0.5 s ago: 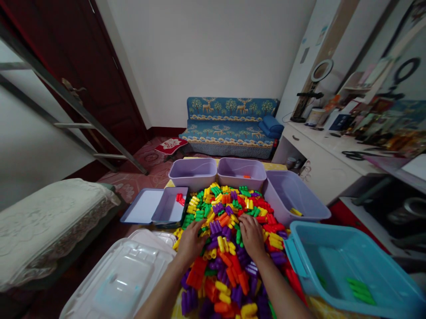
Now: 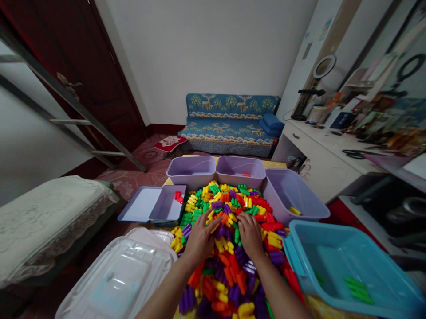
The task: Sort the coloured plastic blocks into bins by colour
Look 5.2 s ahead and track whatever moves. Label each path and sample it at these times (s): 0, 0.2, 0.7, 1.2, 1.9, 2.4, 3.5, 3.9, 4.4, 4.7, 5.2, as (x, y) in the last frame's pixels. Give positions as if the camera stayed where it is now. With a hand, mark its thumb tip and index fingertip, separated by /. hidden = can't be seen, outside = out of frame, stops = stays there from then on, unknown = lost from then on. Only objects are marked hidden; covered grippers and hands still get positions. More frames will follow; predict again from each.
purple block: (218, 231) (221, 234) (188, 175) hidden hidden hidden hidden hidden hidden hidden hidden
small red block: hidden hidden hidden hidden hidden hidden (225, 219) (211, 207) (173, 206) (171, 211) (171, 211)
left hand: (208, 237)/(223, 220) (213, 235)/(227, 227) (194, 175)/(191, 174) (197, 202)/(198, 197) (218, 219)/(223, 216) (225, 227)/(228, 221) (224, 220)/(225, 217) (209, 208)/(212, 209) (177, 207)/(178, 204) (191, 211)/(193, 208) (211, 230)/(212, 217)
right hand: (241, 222)/(235, 217) (241, 222)/(235, 217) (240, 223)/(235, 218) (240, 223)/(235, 218) (241, 223)/(236, 218) (243, 219)/(241, 210) (231, 217)/(230, 214) (231, 223)/(230, 212) stops

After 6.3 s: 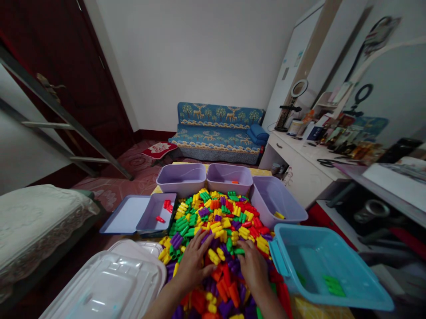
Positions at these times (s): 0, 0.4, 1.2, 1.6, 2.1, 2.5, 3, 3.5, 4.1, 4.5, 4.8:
green block: (239, 252) (280, 236) (295, 258) stops
yellow block: hidden hidden hidden hidden hidden hidden (231, 236) (228, 225) (275, 204) (278, 215) (278, 215)
right hand: (242, 255)/(235, 244) (278, 242)/(278, 239) (277, 244)/(276, 239) (241, 247)/(236, 229) (239, 248)/(238, 245) (241, 253)/(237, 248) (235, 237)/(235, 233) (229, 228)/(228, 223) (269, 204)/(272, 203) (241, 210)/(242, 207) (224, 222)/(224, 213)

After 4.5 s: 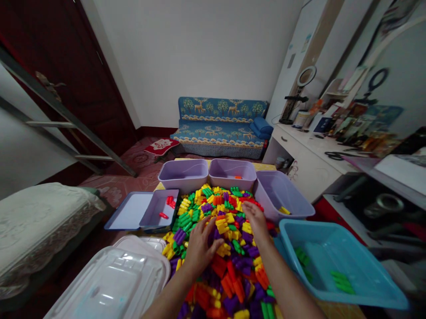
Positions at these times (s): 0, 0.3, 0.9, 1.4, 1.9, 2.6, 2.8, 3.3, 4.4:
left hand: (220, 239)/(216, 218) (223, 224)/(218, 207) (214, 219)/(215, 206) (216, 219)/(216, 209) stops
right hand: (245, 207)/(246, 203) (227, 219)/(228, 209) (243, 210)/(238, 207) (243, 205)/(236, 193) (239, 217)/(234, 204) (252, 206)/(247, 195) (249, 207)/(245, 198) (245, 211)/(243, 201) (234, 196)/(234, 195)

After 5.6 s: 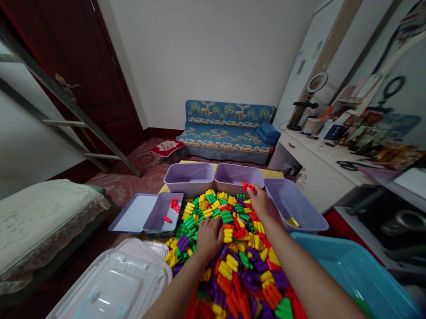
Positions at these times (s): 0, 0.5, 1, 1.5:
right hand: (248, 189)/(246, 188) (243, 214)/(243, 215) (237, 226)/(238, 225) (235, 221)/(238, 225)

